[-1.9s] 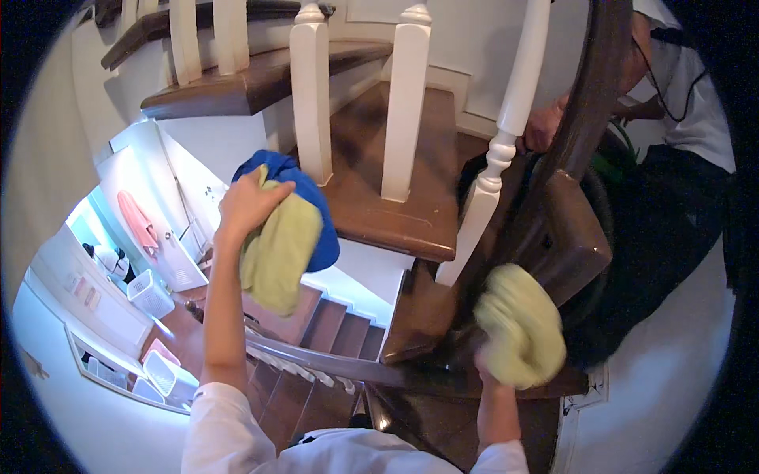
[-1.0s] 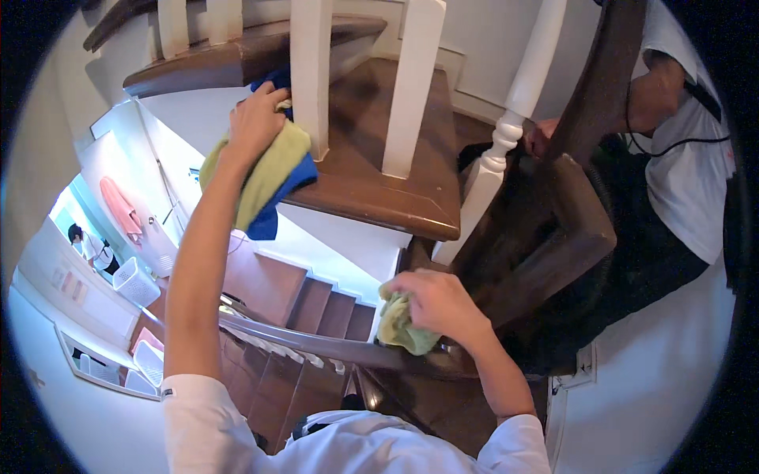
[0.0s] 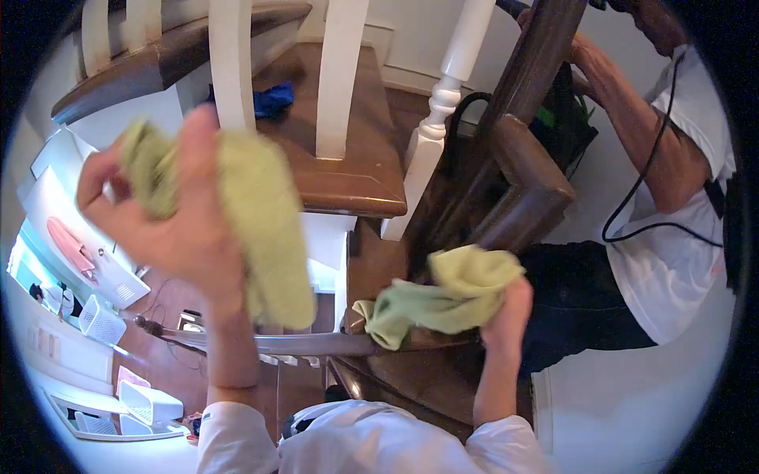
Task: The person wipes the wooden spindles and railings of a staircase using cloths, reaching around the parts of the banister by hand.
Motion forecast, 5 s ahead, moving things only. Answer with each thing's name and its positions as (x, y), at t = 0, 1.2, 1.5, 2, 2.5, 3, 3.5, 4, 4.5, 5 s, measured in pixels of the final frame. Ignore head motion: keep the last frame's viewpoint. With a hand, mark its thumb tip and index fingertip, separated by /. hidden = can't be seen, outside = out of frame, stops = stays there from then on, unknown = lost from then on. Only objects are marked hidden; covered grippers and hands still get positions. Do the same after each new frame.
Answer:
light green cloth: (249, 213) (494, 190) (487, 187) (519, 126) outside (501, 78) (487, 126) (498, 143) (513, 128) (527, 167)
light green cloth: (445, 294) (570, 203) (577, 207) (575, 210) (587, 192) (558, 108) (535, 45) (545, 93) (553, 93) (570, 205)
left hand: (198, 108)/(132, 137) (503, 156)/(492, 132) (492, 129)/(490, 121) (542, 85)/(526, 60) unknown
right hand: (504, 271)/(488, 260) (559, 217)/(565, 205) (564, 221)/(571, 216) (557, 225)/(565, 217) (562, 203)/(573, 197) (570, 113)/(580, 106) outside (536, 95)/(529, 103) (549, 82)/(534, 88) (518, 212)/(544, 191)

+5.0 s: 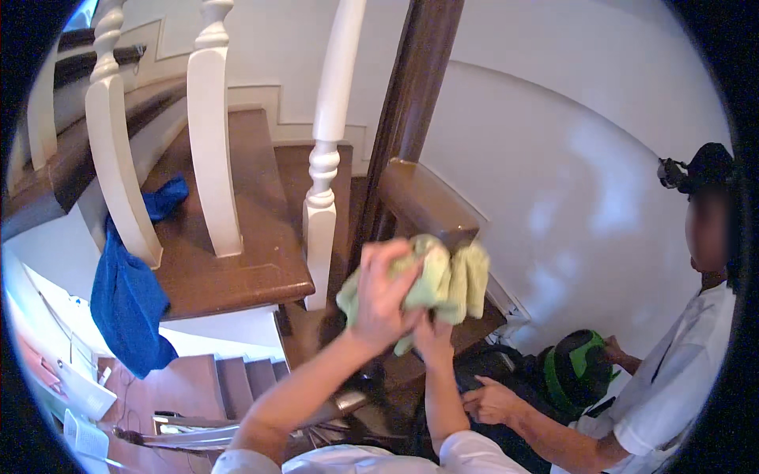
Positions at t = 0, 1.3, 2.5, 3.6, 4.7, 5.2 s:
light green cloth: (397, 284) (377, 303) (339, 347) (327, 343) (214, 442) (201, 424)
light green cloth: (465, 282) (452, 174) (356, 254) (373, 313) (364, 260) (354, 267)
left hand: (426, 294)/(422, 258) (378, 258)/(371, 260) (331, 307)/(316, 302) (313, 319)/(307, 317) (185, 405)/(202, 412) (176, 382)/(191, 383)
right hand: (409, 305)/(434, 275) (490, 208)/(466, 191) (376, 239)/(361, 238) (388, 306)/(377, 302) (354, 274)/(351, 251) (359, 288)/(361, 281)

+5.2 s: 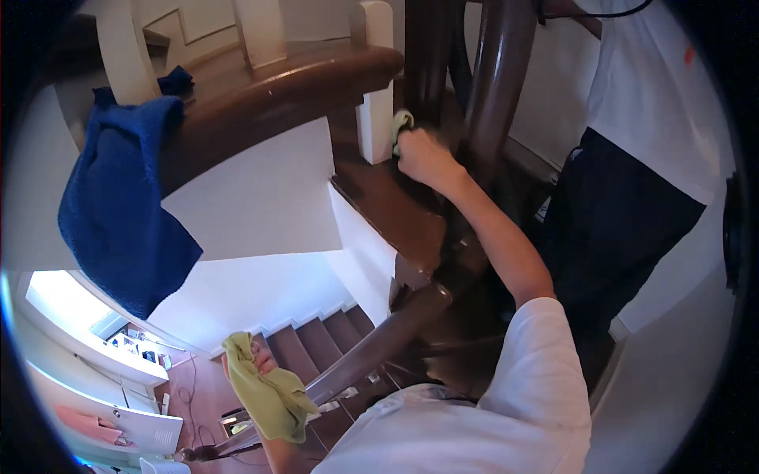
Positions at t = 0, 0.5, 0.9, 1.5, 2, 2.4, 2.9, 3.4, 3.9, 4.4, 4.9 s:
light green cloth: (268, 393) (327, 261) (351, 235) (309, 290) (343, 266) (365, 223) (342, 250) (356, 256) (187, 408) (145, 380) (235, 380)
light green cloth: (402, 128) (405, 176) (404, 127) (368, 124) (430, 247) (446, 212) (405, 137) (351, 154) (345, 64) (48, 134) (45, 171)
left hand: (224, 349)/(243, 342) (328, 207)/(330, 206) (364, 170)/(348, 157) (290, 245)/(288, 240) (327, 223)/(316, 215) (365, 180)/(352, 180) (359, 191)/(346, 177) (350, 199)/(332, 181) (159, 379)/(142, 370) (116, 365)/(112, 375) (215, 359)/(207, 367)
right hand: (414, 148)/(414, 143) (414, 196)/(398, 172) (395, 123)/(396, 99) (377, 145)/(353, 124) (447, 266)/(420, 259) (451, 173)/(472, 117) (374, 102)/(383, 39) (253, 118)/(265, 67) unknown

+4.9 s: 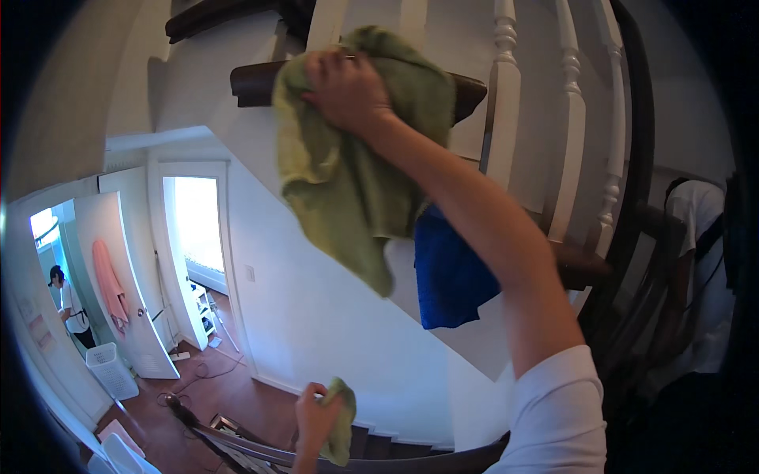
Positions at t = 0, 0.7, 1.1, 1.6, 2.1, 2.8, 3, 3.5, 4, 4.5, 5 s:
light green cloth: (338, 421) (323, 446) (324, 456) (336, 457) (334, 454) (330, 389) (316, 383) (372, 377) (365, 326) (383, 275) (251, 156)
light green cloth: (356, 154) (454, 176) (370, 157) (310, 157) (465, 170) (343, 285) (279, 324) (551, 158) (539, 185) (432, 132) (380, 86)
left hand: (339, 395)/(325, 395) (351, 425)/(342, 422) (360, 434)/(349, 431) (338, 443)/(330, 447) (334, 435)/(325, 440) (315, 362)/(293, 342) (291, 332)/(289, 322) (387, 344)/(377, 298) (444, 296)/(447, 243) (417, 190)/(403, 173) (288, 68)/(279, 56)
right hand: (305, 97)/(317, 56) (435, 107)/(423, 68) (323, 94)/(323, 55) (275, 93)/(260, 70) (468, 110)/(471, 74) (300, 232)/(294, 193) (282, 332)/(255, 287) (500, 85)/(507, 66) (506, 96)/(501, 72) (413, 28)/(399, 5) outside

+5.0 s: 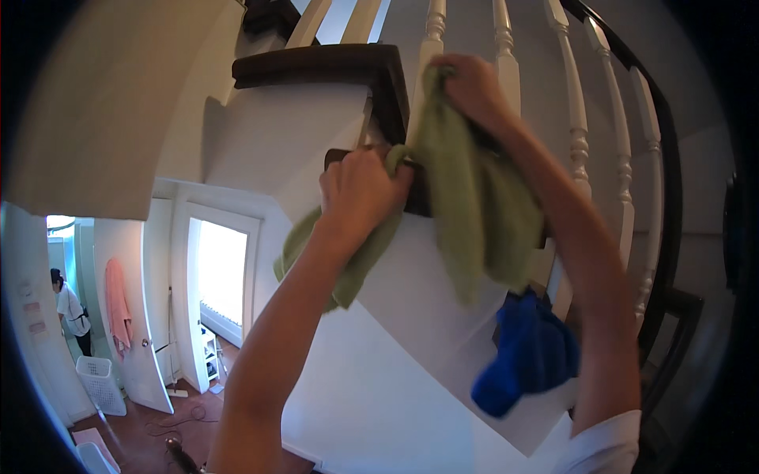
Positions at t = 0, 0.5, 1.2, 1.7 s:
light green cloth: (344, 255) (357, 278) (361, 282) (331, 265)
light green cloth: (472, 196) (399, 131) (348, 132) (362, 127)
left hand: (396, 166)/(382, 148) (399, 186)/(384, 162) (401, 172)/(389, 174) (405, 185)/(394, 177)
right hand: (446, 76)/(435, 61) (361, 40)/(358, 23) (328, 54)/(326, 36) (336, 56)/(330, 38)

